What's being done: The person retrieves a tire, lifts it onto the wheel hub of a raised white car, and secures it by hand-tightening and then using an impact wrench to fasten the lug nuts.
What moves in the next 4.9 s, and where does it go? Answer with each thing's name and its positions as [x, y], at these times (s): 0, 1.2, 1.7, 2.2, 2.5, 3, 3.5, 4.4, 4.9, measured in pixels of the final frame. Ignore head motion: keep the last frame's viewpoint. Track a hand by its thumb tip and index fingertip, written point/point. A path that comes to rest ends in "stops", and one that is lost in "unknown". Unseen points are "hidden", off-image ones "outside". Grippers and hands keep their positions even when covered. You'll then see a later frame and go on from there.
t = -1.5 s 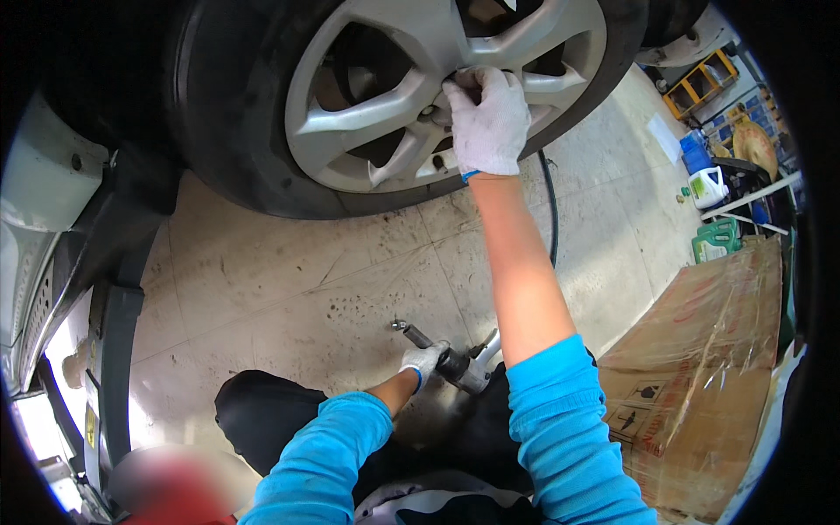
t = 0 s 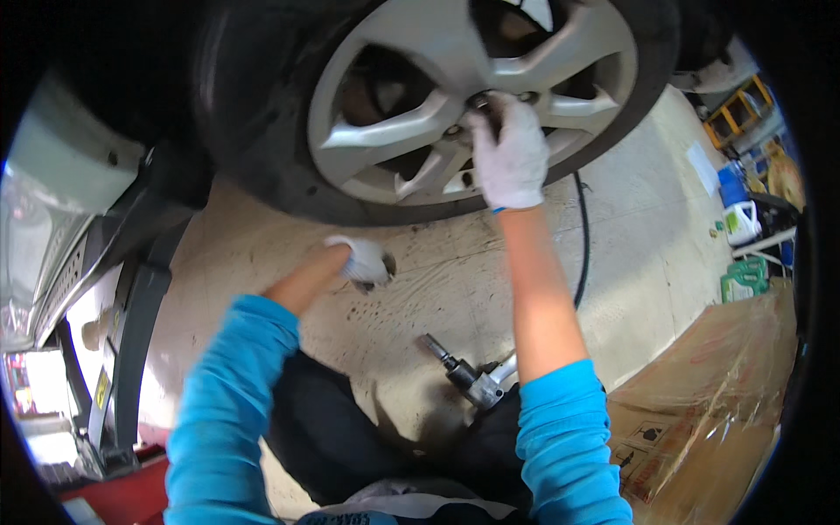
metal lug nut: hidden hidden hidden [389, 195] [394, 206] [488, 156] hidden hidden hidden
metal lug nut: hidden hidden hidden [368, 217] [371, 228] [348, 234] hidden hidden hidden
left hand: [379, 286]/[384, 283] [308, 398]/[305, 400] [318, 238]/[319, 244] [359, 169]/[388, 193] [360, 185]/[385, 200] [362, 197]/[380, 199] [392, 252]/[395, 250] [431, 264]/[431, 268] [417, 267]/[419, 273]
right hand: [471, 115]/[491, 99] [482, 113]/[501, 100] [465, 113]/[485, 103] [431, 141]/[451, 131] [396, 209]/[395, 191] [484, 157]/[484, 156] [470, 148]/[484, 161] [510, 146]/[495, 145] [499, 149]/[481, 152]

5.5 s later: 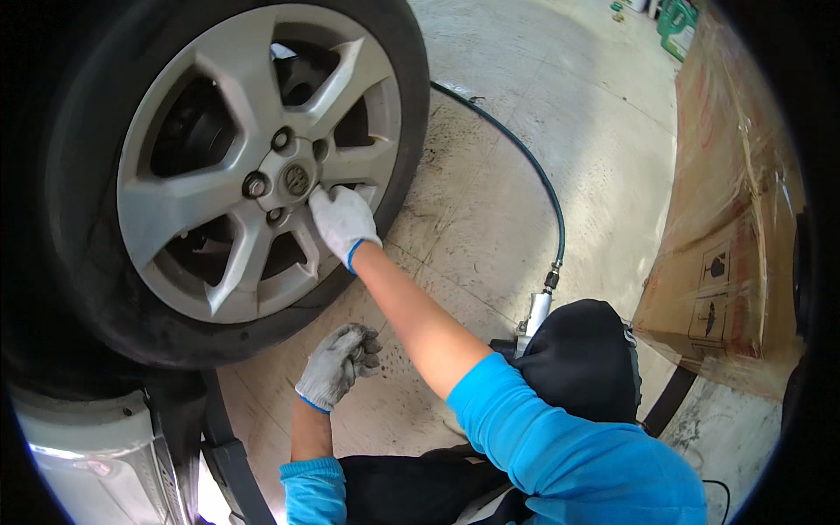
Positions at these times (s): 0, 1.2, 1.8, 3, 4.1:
metal lug nut: hidden [312, 327] [298, 323] [320, 153] [318, 145]
left hand: [357, 330]/[371, 333] [292, 315]/[312, 308] [277, 305]/[297, 317] [311, 312]/[328, 307] [334, 309]/[353, 306]
right hand: [322, 186]/[329, 200] [313, 196]/[322, 205] [293, 277]/[296, 291] [319, 159]/[321, 144] [320, 149]/[336, 155]

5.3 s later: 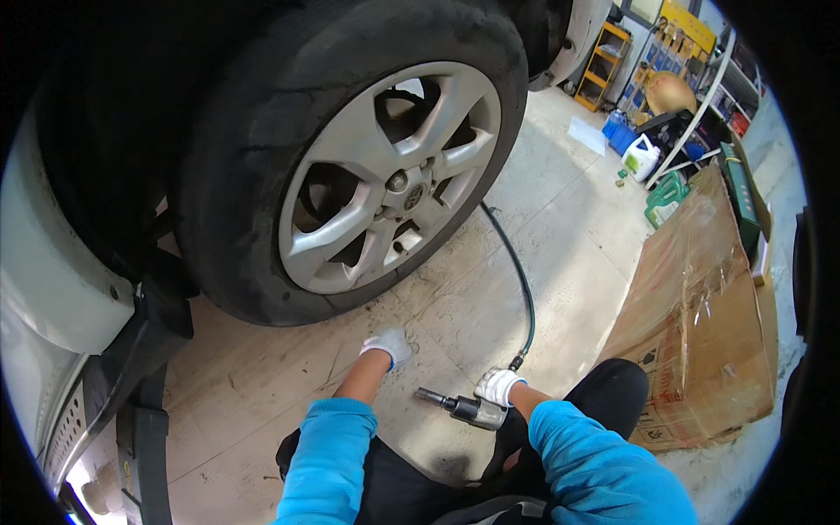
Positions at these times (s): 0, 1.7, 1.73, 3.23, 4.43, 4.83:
pneumatic impact wrench: [475, 412] [465, 270] [464, 273] [474, 245] [514, 223] [517, 260]
dark air hose: [522, 278] [552, 205] [553, 206] [501, 247] [505, 244] [534, 230]
left hand: [416, 347]/[398, 339] [418, 220]/[419, 226] [418, 221]/[419, 226] [404, 180]/[414, 186] [430, 162]/[439, 172] [440, 202]/[452, 214]
right hand: [487, 394]/[486, 393] [484, 265]/[479, 258] [483, 265]/[480, 258] [449, 283]/[450, 256] [467, 267]/[467, 237] [507, 272]/[503, 257]

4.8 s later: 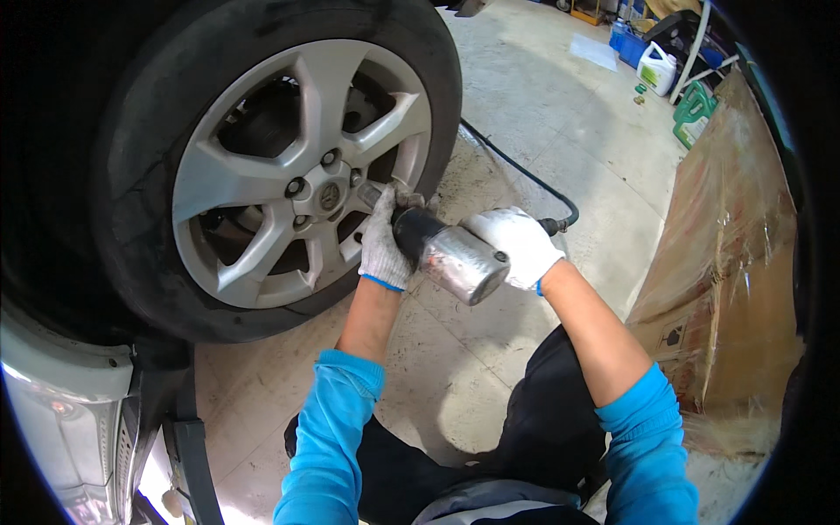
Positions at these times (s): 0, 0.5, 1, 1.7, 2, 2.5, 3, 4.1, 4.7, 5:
pneumatic impact wrench: [446, 253] [437, 259] [420, 240] [431, 257] [425, 270] [396, 267] [406, 285] [407, 282] [406, 236] [431, 222]
dark air hose: [532, 177] [541, 174] [520, 159] [530, 178] [523, 184] [519, 157] [521, 175] [514, 198] [492, 190] [493, 191]
left hand: [378, 187]/[393, 197] [380, 184]/[386, 197] [364, 168]/[369, 177] [371, 182]/[382, 188] [362, 202]/[368, 210] [341, 202]/[349, 211] [332, 214]/[339, 230] [326, 197]/[339, 202] [336, 173]/[344, 178] [342, 174]/[334, 201]
right hand: [469, 252]/[464, 234] [469, 252]/[460, 236] [451, 235]/[445, 222] [469, 248]/[449, 228] [457, 266]/[442, 244] [437, 247]/[429, 239] [435, 270]/[423, 253] [434, 266]/[418, 246] [425, 219]/[411, 216] [432, 249]/[421, 211]

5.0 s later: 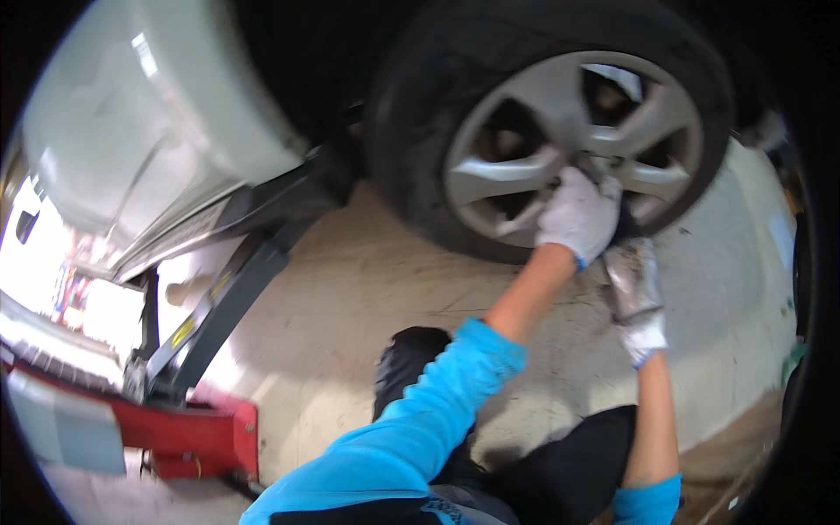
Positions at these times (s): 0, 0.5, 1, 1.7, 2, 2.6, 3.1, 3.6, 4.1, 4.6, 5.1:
pneumatic impact wrench: [630, 266] [616, 260] [627, 287] [613, 256] [621, 289] [449, 489] hidden hidden hidden hidden hidden
dark air hose: [682, 282] [686, 284] [691, 287] [683, 275] [697, 280] [669, 369] hidden hidden hidden hidden hidden
left hand: [607, 178]/[577, 189] [597, 161]/[604, 170] [619, 176]/[621, 191] [613, 156]/[610, 168] [609, 183]/[609, 203] [501, 323]/[485, 341] unknown
right hand: [607, 285]/[621, 251] [618, 269]/[617, 246] [634, 300]/[648, 268] [614, 274]/[616, 253] [628, 302]/[638, 276] [489, 500]/[518, 456] unknown

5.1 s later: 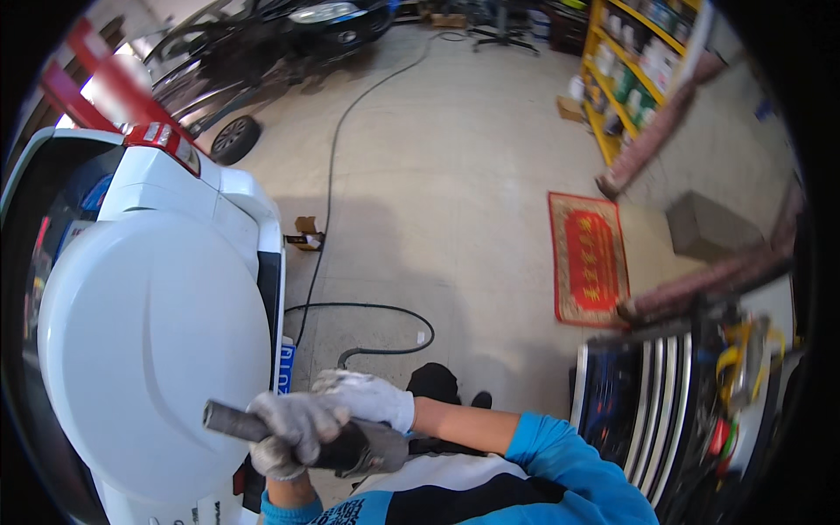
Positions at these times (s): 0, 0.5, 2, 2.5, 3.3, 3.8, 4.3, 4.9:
pneumatic impact wrench: [358, 448] [344, 160] [221, 150] [223, 202] [225, 210] [231, 207] [235, 217] [233, 216]
dark air hose: [387, 307] [320, 154] [228, 149] [244, 174] [251, 169] [252, 175] [261, 179] [255, 174]
left hand: [269, 445]/[285, 432] [276, 132]/[287, 144] [201, 167]/[203, 160] [208, 216]/[209, 211] [207, 225]/[208, 225] [215, 223]/[217, 221] [216, 230]/[219, 228] [213, 230]/[217, 229]
right hand: [330, 409]/[312, 400] [347, 174]/[330, 169] [228, 150]/[222, 157] [230, 198]/[227, 205] [230, 205]/[224, 211] [236, 203]/[230, 209] [241, 216]/[239, 222] [236, 216]/[234, 219]

